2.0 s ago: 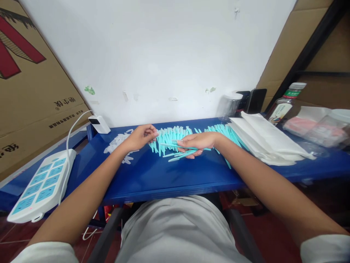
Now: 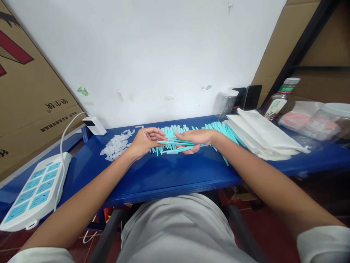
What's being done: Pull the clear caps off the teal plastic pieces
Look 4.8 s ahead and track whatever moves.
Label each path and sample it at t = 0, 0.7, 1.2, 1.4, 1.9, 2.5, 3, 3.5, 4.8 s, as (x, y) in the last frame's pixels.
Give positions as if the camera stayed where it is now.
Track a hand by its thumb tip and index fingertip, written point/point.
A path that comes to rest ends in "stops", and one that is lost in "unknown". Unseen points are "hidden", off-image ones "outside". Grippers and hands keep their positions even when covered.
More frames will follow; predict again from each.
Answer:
bunch of teal plastic sticks: (178, 147) (176, 150) (176, 151) (175, 151) (180, 129) (173, 133) (179, 144) (173, 136) (175, 139)
left hand: (167, 144)/(164, 137) (169, 146)/(167, 139) (170, 151)/(168, 143) (171, 149)/(168, 143) (159, 127)/(162, 134) (154, 129)/(161, 125) (158, 140)/(163, 133) (158, 138)/(161, 133) (169, 143)/(168, 142)
right hand: (175, 132)/(186, 150) (171, 134)/(188, 156) (169, 138)/(176, 158) (169, 138)/(173, 157) (171, 136)/(180, 136) (166, 127)/(171, 143) (164, 147)/(169, 155) (161, 138)/(173, 146) (174, 132)/(179, 128)

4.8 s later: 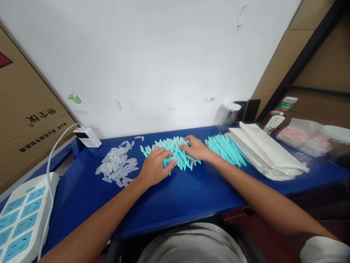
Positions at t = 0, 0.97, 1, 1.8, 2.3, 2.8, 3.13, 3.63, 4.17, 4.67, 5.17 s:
bunch of teal plastic sticks: hidden hidden hidden hidden hidden hidden hidden (209, 146) (207, 147) (208, 143) (218, 143)
left hand: (175, 160)/(174, 158) (167, 150)/(162, 152) (165, 150)/(160, 151) (178, 170)/(173, 144) (177, 158)/(175, 145) (177, 159)/(177, 149) (177, 159)/(176, 148) (177, 159)/(176, 149) (177, 159)/(176, 150) (175, 158)/(175, 149) (175, 157)/(175, 148)
right hand: (178, 146)/(183, 140) (186, 142)/(185, 140) (186, 143)/(186, 141) (205, 135)/(215, 138) (220, 159)/(236, 165) (228, 164)/(233, 167) (217, 151)/(222, 152) (203, 150)/(214, 149) (205, 153)/(207, 152) (205, 145)/(208, 146) (210, 143)/(212, 148)

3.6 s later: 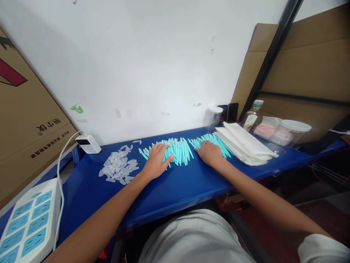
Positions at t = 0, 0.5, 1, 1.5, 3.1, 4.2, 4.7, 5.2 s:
bunch of teal plastic sticks: (200, 145) (199, 145) (199, 142) (206, 139) hidden (182, 136) stops
left hand: (173, 156)/(172, 148) (173, 156)/(172, 149) (172, 155)/(171, 148) (171, 155)/(171, 147) (141, 139)/(140, 137) (137, 146)/(137, 141) (135, 143)/(130, 148) (134, 165)/(130, 156)
right hand: (195, 148)/(205, 146) (198, 151)/(199, 150) (197, 144)/(200, 145) (200, 140)/(202, 144) unknown

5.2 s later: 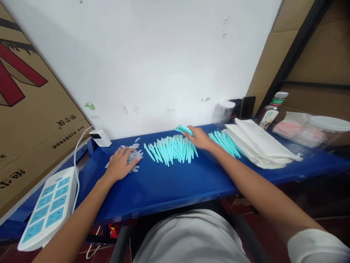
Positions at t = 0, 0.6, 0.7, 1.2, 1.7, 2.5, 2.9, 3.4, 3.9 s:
bunch of teal plastic sticks: (186, 131) (187, 130) (187, 130) (185, 132) (184, 132) (180, 134) (180, 135) (184, 133) (184, 135)
handful of clear plastic caps: (129, 156) (134, 154) (137, 148) (155, 139) (160, 145) (168, 146) (168, 148) (159, 147) (158, 146)
left hand: (139, 159)/(136, 150) (141, 149)/(136, 155) (144, 143)/(138, 150) (163, 133)/(158, 143) (168, 139)/(164, 146) (176, 141)/(175, 147) (178, 143)/(176, 149) (167, 136)/(164, 139) (164, 134)/(165, 135)
right hand: (184, 133)/(186, 135) (183, 131)/(186, 135) (182, 131)/(186, 136) (178, 137)/(187, 142) (178, 134)/(182, 140) (174, 137)/(178, 145) (174, 140)/(178, 144) (179, 137)/(184, 142) (178, 140)/(185, 144)

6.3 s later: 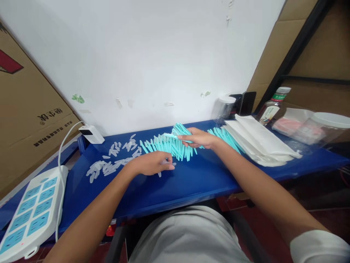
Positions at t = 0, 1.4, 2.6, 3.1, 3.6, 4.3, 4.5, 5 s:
bunch of teal plastic sticks: (183, 133) (181, 137) (179, 143) (179, 143) (179, 141) (178, 141) (178, 141) (181, 136)
handful of clear plastic caps: (165, 164) (154, 151) (154, 159) (157, 156) (158, 157) (159, 159) (158, 158) (155, 156)
left hand: (175, 168)/(170, 169) (166, 148)/(160, 155) (169, 158)/(156, 161) (171, 151)/(165, 160) (172, 149)/(164, 160) (172, 149)/(163, 161) (173, 149)/(163, 161) (169, 149)/(158, 158)
right hand: (177, 139)/(185, 143) (176, 140)/(182, 145) (176, 147)/(183, 154) (176, 146)/(183, 152) (175, 145)/(184, 148) (174, 145)/(184, 146) (174, 145)/(184, 146) (176, 140)/(182, 143)

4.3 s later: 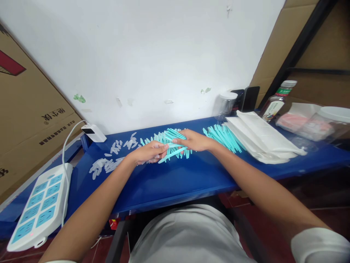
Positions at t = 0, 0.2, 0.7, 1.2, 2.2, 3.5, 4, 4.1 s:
bunch of teal plastic sticks: (176, 138) (176, 137) (180, 133) (181, 132) stops
handful of clear plastic caps: (157, 156) (157, 155) (154, 153) (155, 153) (151, 150) (146, 151) (155, 140) (154, 139)
left hand: (170, 146)/(161, 158) (171, 146)/(161, 157) (167, 146)/(156, 155) (167, 145)/(158, 155) (162, 135)/(161, 148) (160, 142)/(165, 141) (164, 134)/(163, 136) (164, 134)/(163, 136)
right hand: (172, 142)/(182, 143) (172, 142)/(182, 143) (174, 137)/(181, 140) (175, 135)/(182, 138) (177, 135)/(182, 138) (178, 131)/(181, 135) (177, 134)/(180, 138) (177, 134)/(180, 139)

